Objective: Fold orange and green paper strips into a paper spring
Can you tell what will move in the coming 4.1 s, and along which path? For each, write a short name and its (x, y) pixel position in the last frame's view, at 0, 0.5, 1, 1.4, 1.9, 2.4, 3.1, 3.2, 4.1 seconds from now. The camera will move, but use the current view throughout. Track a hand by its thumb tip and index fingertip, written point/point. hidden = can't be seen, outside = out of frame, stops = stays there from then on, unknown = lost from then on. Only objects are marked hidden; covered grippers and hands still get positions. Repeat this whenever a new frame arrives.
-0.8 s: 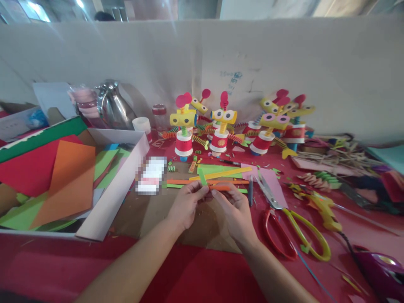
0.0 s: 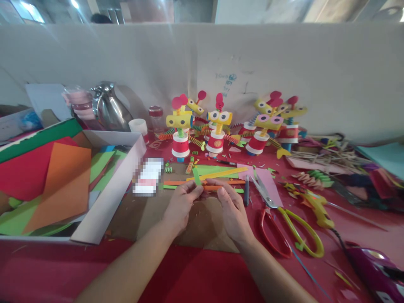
left hand: (207, 185)/(207, 185) (203, 182)/(202, 183) (202, 182)/(199, 184) (206, 187)/(201, 186) (209, 189)/(207, 185) (213, 191)/(212, 190) (209, 189)/(208, 189) stops
right hand: (216, 188)/(208, 182) (215, 185)/(213, 183) (222, 183)/(223, 183) (206, 191)/(204, 194) (211, 189)/(206, 191) (211, 188)/(207, 190) stops

